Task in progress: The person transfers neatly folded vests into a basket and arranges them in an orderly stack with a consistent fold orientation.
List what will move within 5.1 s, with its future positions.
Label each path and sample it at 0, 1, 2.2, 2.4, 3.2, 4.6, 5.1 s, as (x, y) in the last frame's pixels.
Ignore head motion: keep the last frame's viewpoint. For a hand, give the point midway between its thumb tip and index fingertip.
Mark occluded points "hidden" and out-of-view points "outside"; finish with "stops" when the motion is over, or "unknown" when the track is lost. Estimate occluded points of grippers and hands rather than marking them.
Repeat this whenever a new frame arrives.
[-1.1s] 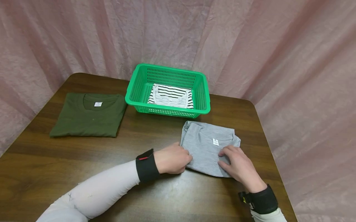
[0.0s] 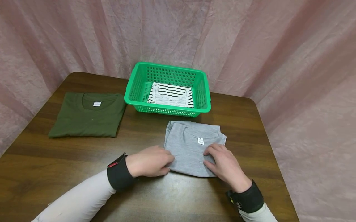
folded gray vest: (194, 149) (179, 151) (180, 151) (180, 151) stops
left hand: (165, 167) (159, 130) (157, 132) (155, 130) (153, 125) (147, 140) (147, 142)
right hand: (203, 159) (188, 161) (205, 140) (204, 137) (200, 132) (206, 149) (206, 151)

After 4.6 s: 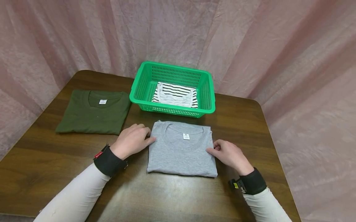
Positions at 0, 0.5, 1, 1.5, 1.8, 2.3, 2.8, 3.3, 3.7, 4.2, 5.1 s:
left hand: (150, 139) (150, 141) (152, 142) (153, 143) (154, 142) (158, 139) (159, 140) (160, 140) (159, 138) (159, 138) (157, 133)

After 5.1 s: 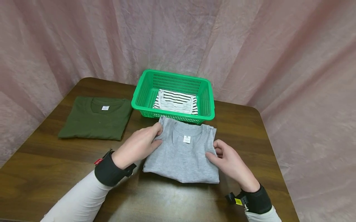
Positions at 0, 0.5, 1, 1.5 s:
folded gray vest: (183, 151) (183, 146) (182, 138) (181, 126)
left hand: (158, 139) (157, 135) (155, 127) (154, 114)
right hand: (207, 153) (207, 147) (207, 139) (207, 127)

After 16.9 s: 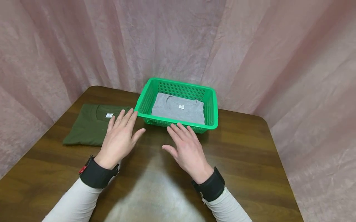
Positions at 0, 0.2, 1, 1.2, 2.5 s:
left hand: (139, 121) (135, 121) (128, 123) (128, 124) (121, 128)

